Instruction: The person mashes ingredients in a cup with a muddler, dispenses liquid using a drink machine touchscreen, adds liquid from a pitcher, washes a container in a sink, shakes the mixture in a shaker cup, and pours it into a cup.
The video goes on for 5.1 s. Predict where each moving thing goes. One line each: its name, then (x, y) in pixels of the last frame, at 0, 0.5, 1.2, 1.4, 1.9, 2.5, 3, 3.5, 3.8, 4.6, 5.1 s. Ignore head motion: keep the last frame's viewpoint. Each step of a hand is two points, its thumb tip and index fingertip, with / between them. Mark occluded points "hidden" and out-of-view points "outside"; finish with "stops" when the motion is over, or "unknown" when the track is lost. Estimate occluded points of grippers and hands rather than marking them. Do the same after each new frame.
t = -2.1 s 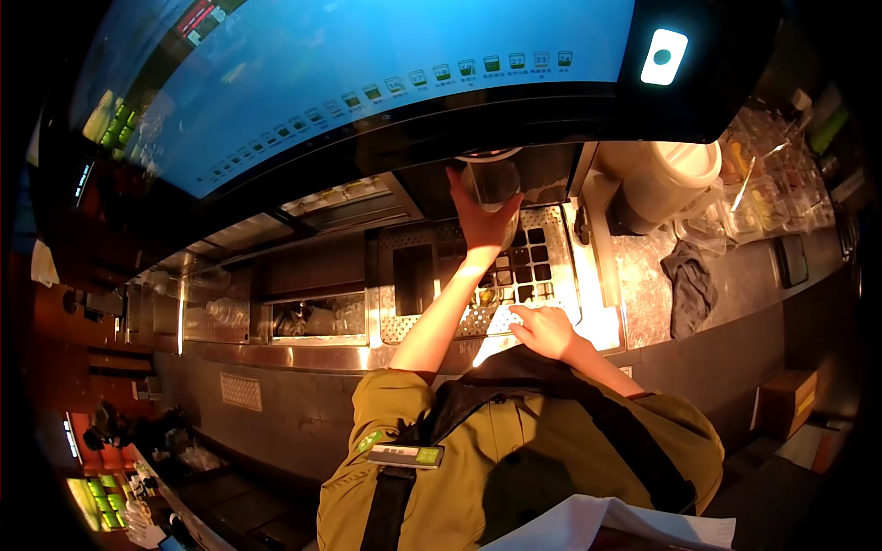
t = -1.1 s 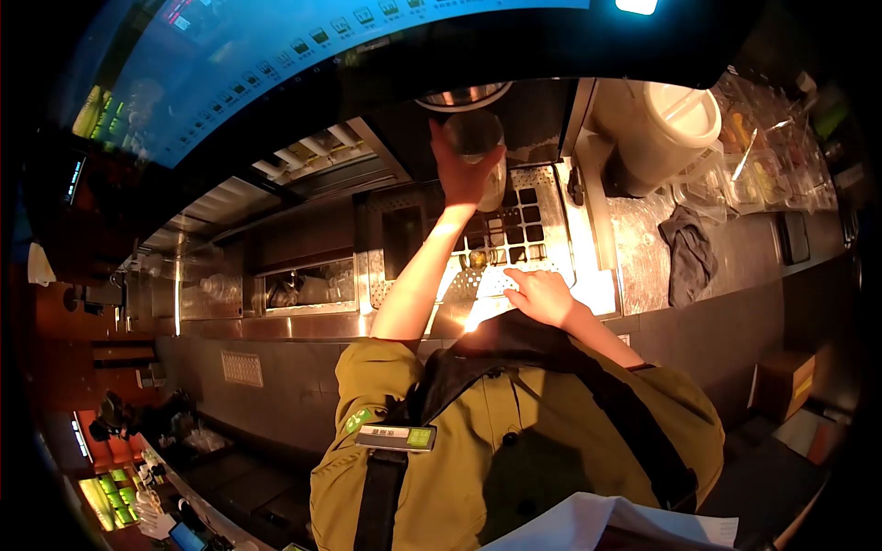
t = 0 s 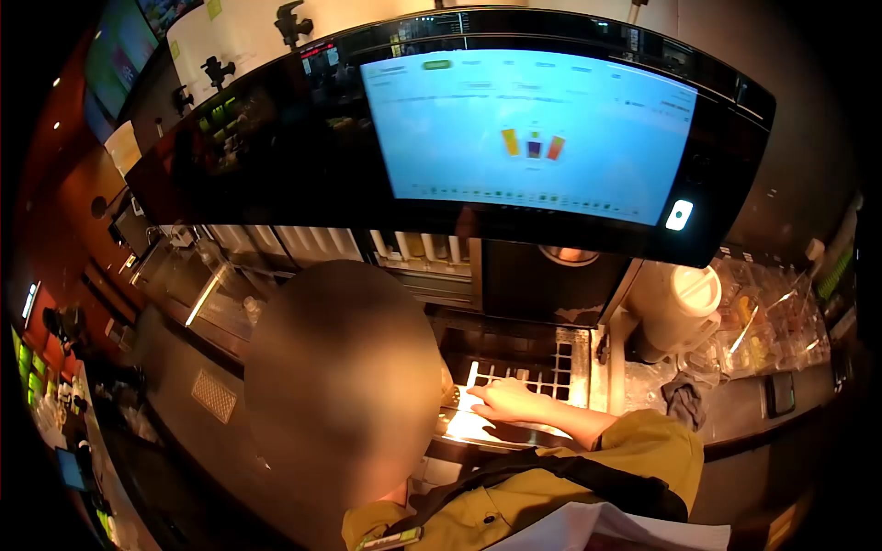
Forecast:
clear plastic shaker cup: (376, 373) (237, 415) (156, 353) (147, 346) (134, 321) (155, 294) stops
translucent white pitcher: hidden hidden (111, 178) (124, 147) (128, 200) (140, 256) (159, 270) (157, 269) (156, 270) (156, 271) (173, 279)
left hand: (427, 358)/(367, 335) (251, 421)/(209, 400) (162, 352)/(141, 355) (150, 341)/(134, 350) (137, 319)/(124, 319) (158, 292)/(148, 282) (163, 293)/(154, 282) stops
right hand: (475, 408)/(470, 391) (273, 390)/(273, 371) (110, 175)/(115, 161) (125, 147)/(138, 140) (155, 155)/(166, 157) (139, 231)/(140, 238) (161, 258)/(163, 261) (155, 258)/(159, 258) (153, 258)/(158, 258) (153, 259)/(158, 259) (177, 271)/(178, 276)

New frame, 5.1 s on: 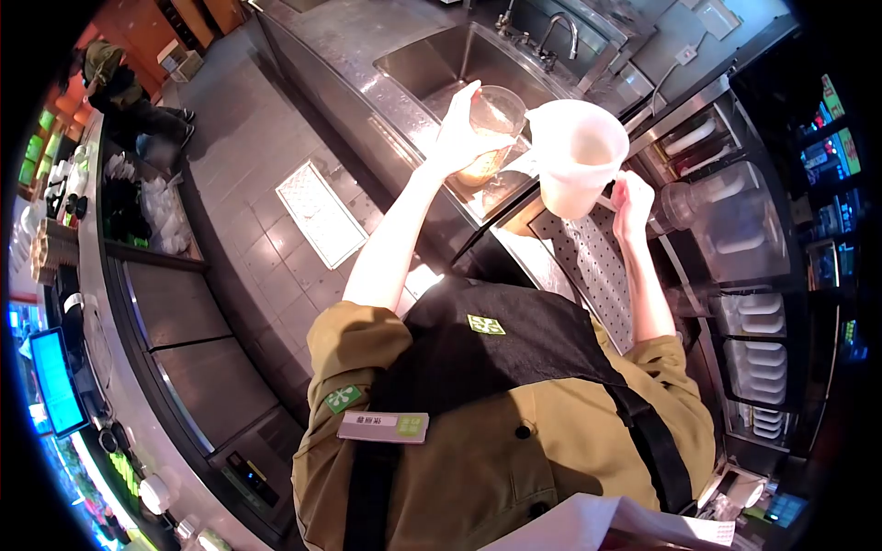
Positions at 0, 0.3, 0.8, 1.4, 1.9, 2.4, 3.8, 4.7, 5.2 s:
clear plastic shaker cup: (488, 132) (490, 133) (489, 135) (490, 133) (492, 132) (615, 188) (709, 376) stops
translucent white pitcher: (576, 156) (638, 169) hidden hidden hidden hidden hidden hidden hidden
metal ice scoop: hidden hidden hidden hidden hidden hidden (645, 389) (635, 383) (662, 376)
left hand: (509, 147)/(474, 83) (510, 147)/(476, 85) (507, 145)/(478, 86) (507, 148)/(477, 84) (509, 146)/(474, 83) (611, 224)/(605, 128) (710, 382)/(711, 360) stops
right hand: (621, 171)/(620, 190) (683, 204)/(672, 214) unknown

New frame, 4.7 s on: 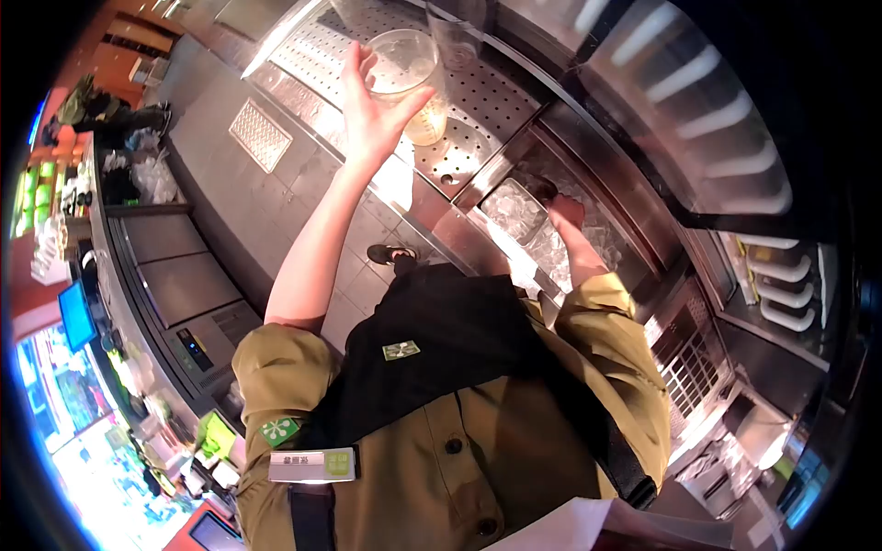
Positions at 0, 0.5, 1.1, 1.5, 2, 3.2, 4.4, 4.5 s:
clear plastic shaker cup: (408, 83) (408, 82) (357, 86) (244, 56) (241, 34) (230, 33) (239, 31) (256, 24)
translucent white pitcher: hidden hidden hidden hidden hidden (151, 38) (177, 18) (201, 10)
metal ice scoop: (515, 207) (551, 191) hidden hidden hidden hidden hidden hidden
left hand: (433, 95)/(352, 45) (432, 98)/(352, 44) (359, 83)/(299, 53) (239, 58)/(214, 35) (231, 40)/(221, 10) (212, 43)/(217, 5) (230, 32)/(224, 7) (244, 27)/(238, 2)
right hand: (554, 200)/(561, 205) (571, 211)/(574, 220) (519, 212)/(548, 199) unknown

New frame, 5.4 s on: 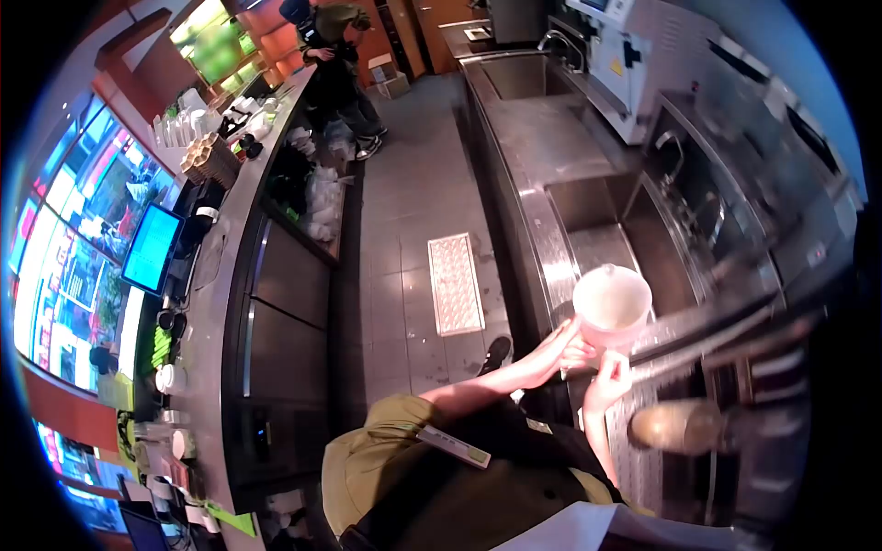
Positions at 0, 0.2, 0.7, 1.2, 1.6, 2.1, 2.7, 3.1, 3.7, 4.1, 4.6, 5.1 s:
translucent white pitcher: (611, 309) (601, 229) (635, 230) (636, 251) (625, 259) (615, 251) (605, 192) (628, 99) (733, 120) (711, 102) (662, 67) hidden
chrome faucet handle: hidden hidden hidden (695, 242) (698, 244) (697, 241) (696, 220) (696, 220) (696, 220) hidden hidden hidden
clear blender jar with black lid: (728, 99) (728, 99) (728, 99) (728, 99) (728, 99) (728, 99) (728, 99) (713, 73) (710, 67) hidden hidden hidden
left hand: (573, 317)/(588, 332) (585, 262)/(596, 264) (620, 236)/(621, 224) (629, 241)/(628, 233) (621, 254)/(623, 245) (630, 246)/(630, 241) (613, 209)/(625, 196) (602, 96)/(603, 84) (735, 118)/(723, 105) (664, 94)/(667, 88) (531, 115)/(538, 109) (575, 165)/(586, 165)
right hand: (609, 351)/(603, 356) (605, 274)/(606, 279) (687, 201)/(689, 219) (690, 239)/(708, 235) (696, 250)/(705, 234) (690, 241)/(705, 242) (716, 130)/(741, 138) (713, 102)/(732, 114) (690, 269)/(697, 268) (707, 187)/(704, 184) (653, 89)/(658, 93) (581, 116)/(578, 119)

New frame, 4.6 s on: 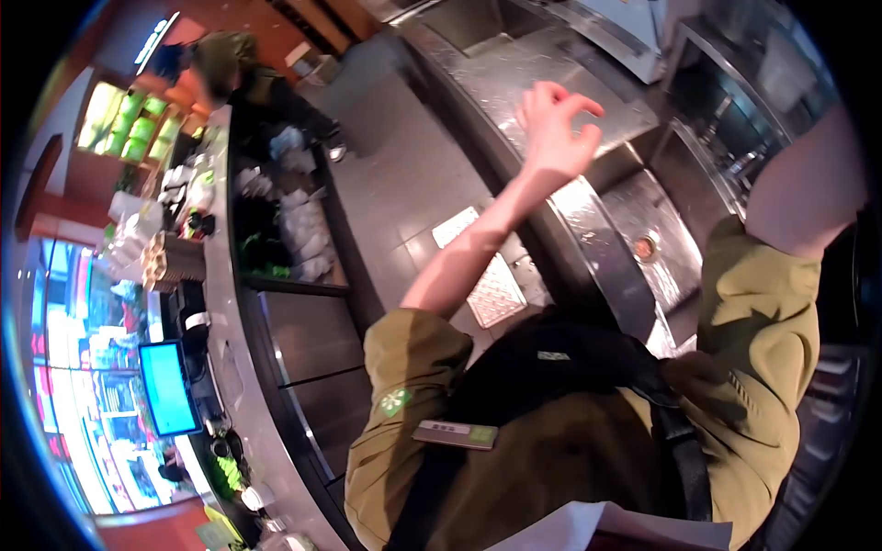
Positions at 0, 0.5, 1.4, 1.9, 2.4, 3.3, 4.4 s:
left hand: (591, 131)/(599, 117) (643, 175)/(651, 166) outside outside unknown
right hand: (779, 105)/(774, 101) (729, 199)/(709, 183) outside outside outside unknown

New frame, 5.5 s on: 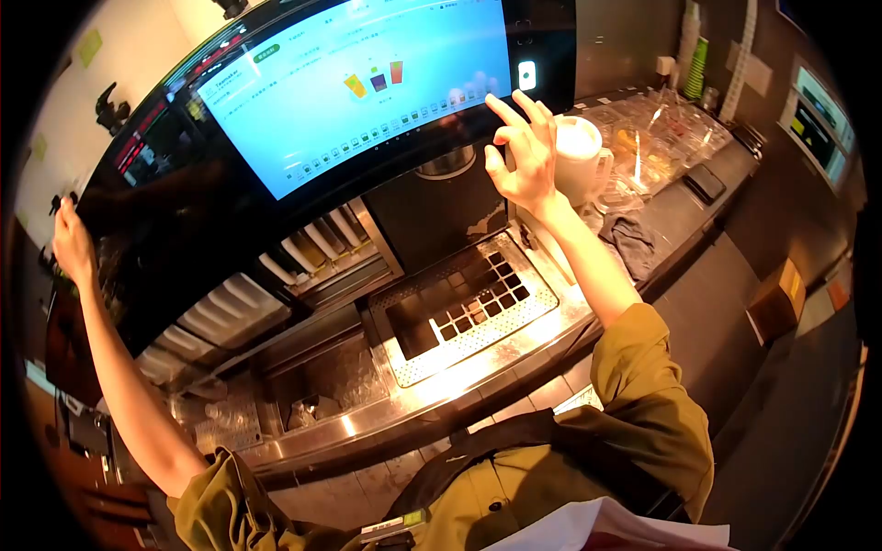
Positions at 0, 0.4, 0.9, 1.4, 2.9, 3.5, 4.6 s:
left hand: (64, 202)/(65, 198) (96, 151)/(101, 146) (99, 153)/(103, 147) (98, 151)/(101, 148) (97, 153)/(101, 144) stops
right hand: (495, 145)/(504, 143) (487, 147)/(498, 144) (354, 143)/(371, 134) (409, 176)/(423, 172) (409, 195)/(423, 189) (373, 190)/(385, 185) (424, 150)/(434, 142)

